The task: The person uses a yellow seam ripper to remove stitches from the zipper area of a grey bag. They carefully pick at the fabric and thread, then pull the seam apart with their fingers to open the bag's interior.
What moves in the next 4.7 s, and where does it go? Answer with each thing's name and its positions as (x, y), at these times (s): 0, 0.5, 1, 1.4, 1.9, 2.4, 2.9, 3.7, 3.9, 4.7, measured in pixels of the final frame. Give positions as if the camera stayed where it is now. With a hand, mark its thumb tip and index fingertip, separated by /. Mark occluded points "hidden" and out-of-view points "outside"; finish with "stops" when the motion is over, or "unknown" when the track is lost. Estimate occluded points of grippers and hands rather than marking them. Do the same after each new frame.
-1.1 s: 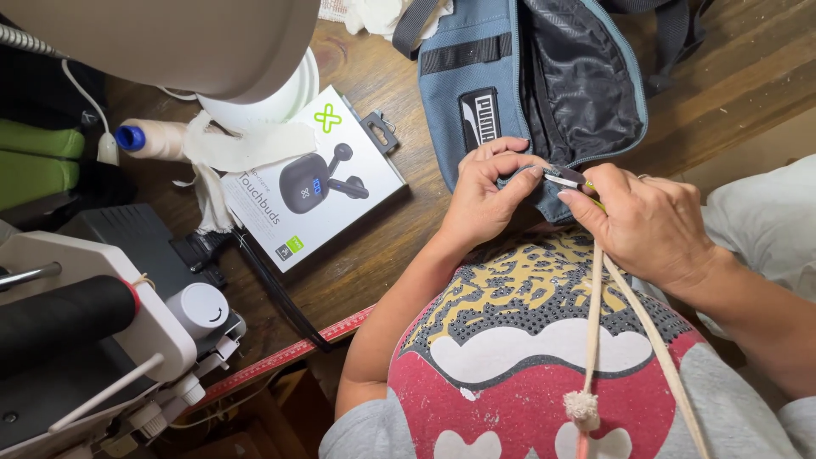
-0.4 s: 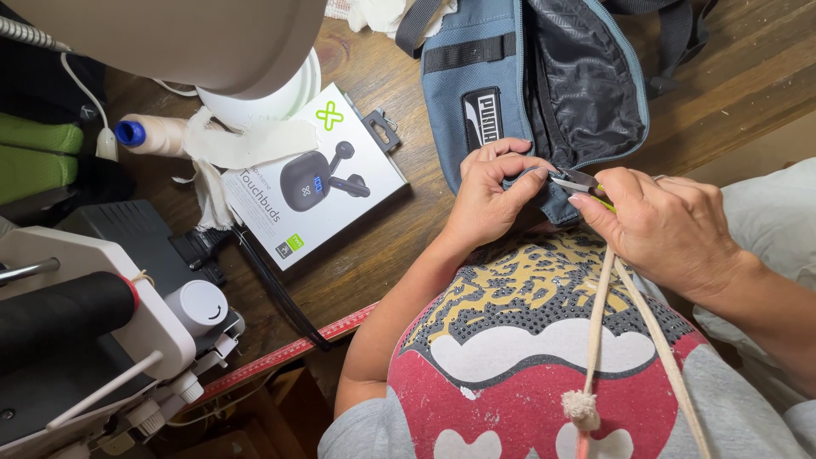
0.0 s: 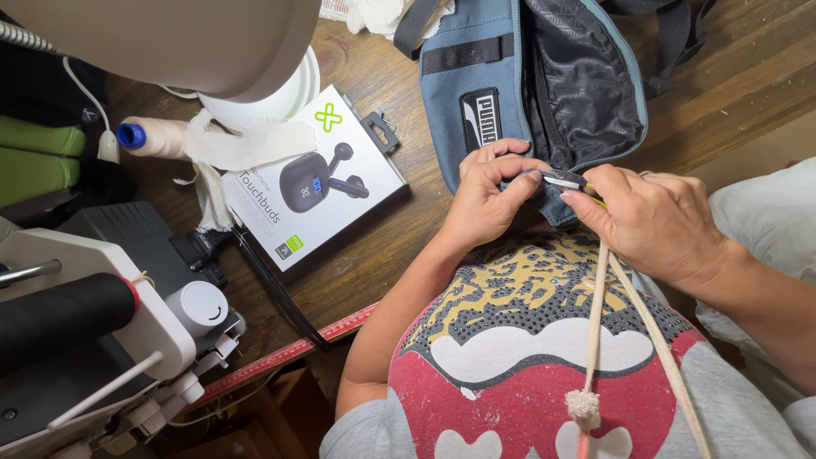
yellow thread snips (seam ripper): (584, 186) (584, 187) (595, 195) (599, 180) (614, 199) (606, 188) (587, 188) (595, 185) (598, 183) (615, 208)
left hand: (536, 176)/(550, 170) (535, 172)/(551, 174) (535, 168)/(551, 173) (533, 168)/(549, 171) (559, 203)/(558, 197) (538, 187)/(535, 186) (553, 205)/(553, 196) (551, 199)/(549, 198) (551, 197)/(549, 197) (560, 201)/(555, 192)
right hand: (570, 196)/(606, 196) (572, 193)/(606, 199) (580, 203)/(605, 189) (588, 184)/(610, 184) (589, 204)/(598, 151) (576, 188)/(580, 189) (562, 191)/(575, 193) (569, 176)/(569, 186) (574, 174)/(567, 180) (586, 205)/(593, 181)

